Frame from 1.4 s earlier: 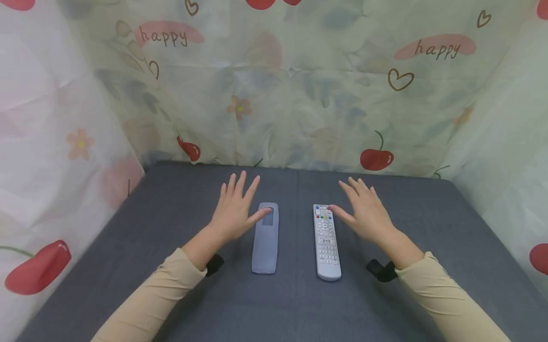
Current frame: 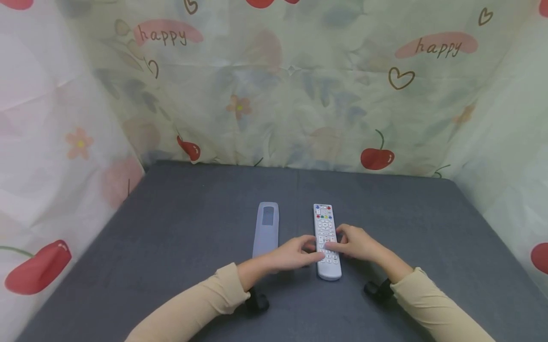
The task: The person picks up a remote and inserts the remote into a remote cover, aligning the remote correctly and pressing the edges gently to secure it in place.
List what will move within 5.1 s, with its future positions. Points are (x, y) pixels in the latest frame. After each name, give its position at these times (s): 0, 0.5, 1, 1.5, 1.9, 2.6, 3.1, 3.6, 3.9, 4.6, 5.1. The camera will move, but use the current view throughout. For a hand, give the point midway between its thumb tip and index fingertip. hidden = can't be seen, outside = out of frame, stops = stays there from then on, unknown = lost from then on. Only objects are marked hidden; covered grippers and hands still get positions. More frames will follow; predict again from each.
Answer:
white remote control: (326, 240) (324, 240) (315, 233) (306, 226) (302, 220) (300, 214) (303, 207) (298, 226) (298, 231) (296, 226) (296, 226)
left hand: (317, 244) (316, 241) (306, 231) (299, 226) (294, 219) (291, 214) stops
right hand: (328, 237) (326, 237) (317, 232) (310, 227) (306, 221) (303, 216) (305, 211) (306, 219) (308, 215) (304, 210) (302, 212)

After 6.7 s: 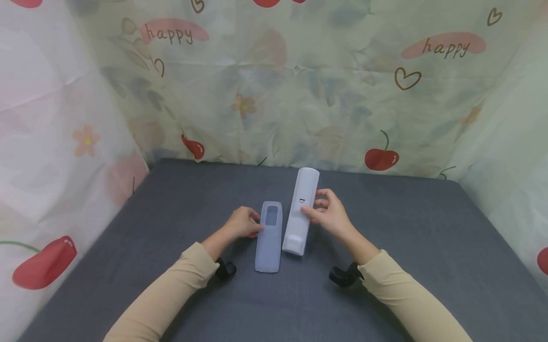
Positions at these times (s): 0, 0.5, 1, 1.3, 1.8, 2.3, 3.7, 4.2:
white remote control: (301, 212) (303, 197) (301, 194) (299, 195) (296, 196) (293, 196) (284, 193) (283, 195)
right hand: (307, 200) (311, 190) (308, 188) (306, 189) (302, 191) (299, 190) (291, 183) (290, 184)

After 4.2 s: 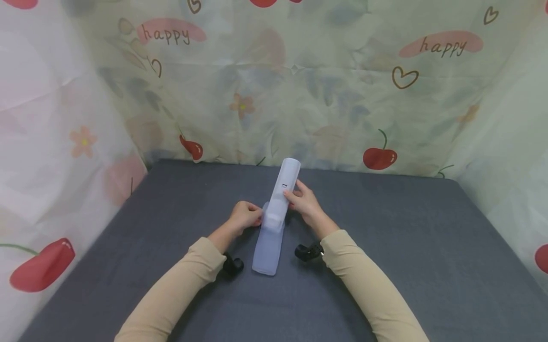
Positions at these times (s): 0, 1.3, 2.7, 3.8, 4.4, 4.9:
white remote control: (282, 195) (294, 188) (298, 186) (308, 190) stops
translucent silicone remote cover: (269, 240) (291, 247) (299, 245) (298, 243) (299, 236) (296, 238)
left hand: (263, 212) (288, 208) (292, 205) (292, 206) (289, 213) (288, 212)
right hand: (289, 184) (300, 182) (309, 209) (309, 197) stops

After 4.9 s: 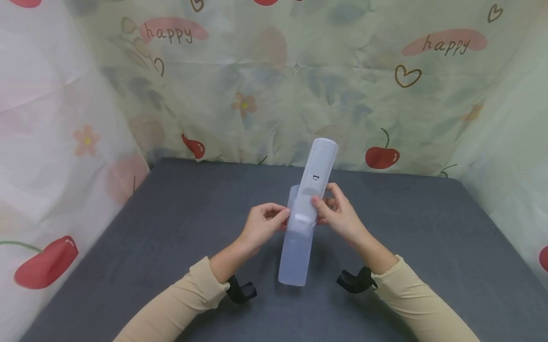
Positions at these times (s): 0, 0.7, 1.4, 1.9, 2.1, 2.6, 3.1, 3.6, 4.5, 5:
white remote control: (313, 186) (307, 191) (293, 187) (296, 188) (298, 190) (299, 192) (302, 197) (313, 191) (310, 189) (307, 192)
right hand: (312, 193) (308, 197) (309, 205) (310, 210) (311, 208) (311, 207) (308, 198) (316, 191) (312, 188) (310, 191)

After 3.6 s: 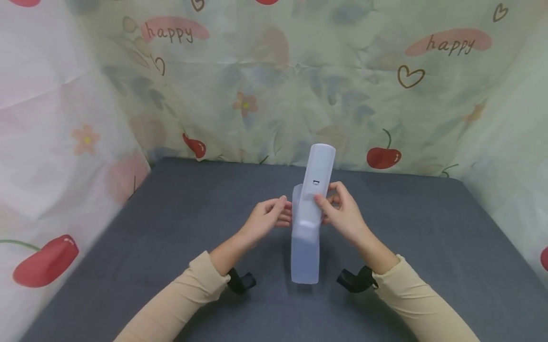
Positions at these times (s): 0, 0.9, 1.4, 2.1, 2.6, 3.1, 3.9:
white remote control: (313, 192) (311, 191) (308, 194) (302, 199) (299, 197) (295, 195) (299, 197)
right hand: (317, 192) (313, 189) (311, 192) (308, 199) (314, 201) (310, 214) (313, 208)

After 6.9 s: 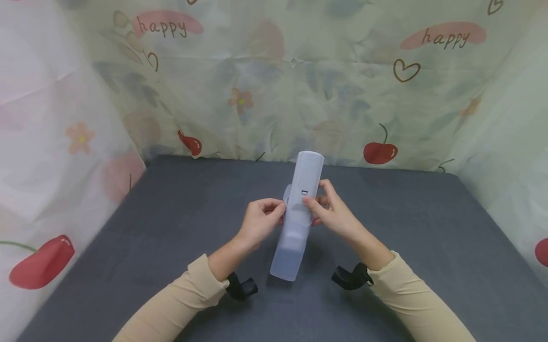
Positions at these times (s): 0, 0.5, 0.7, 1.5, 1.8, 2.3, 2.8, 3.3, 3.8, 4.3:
left hand: (286, 204) (294, 210) (292, 208) (291, 205) (290, 204) (292, 204) (295, 207) stops
right hand: (305, 192) (304, 198) (305, 198) (311, 202) (308, 208) (308, 214) (311, 204) (310, 206) (310, 193) (310, 192)

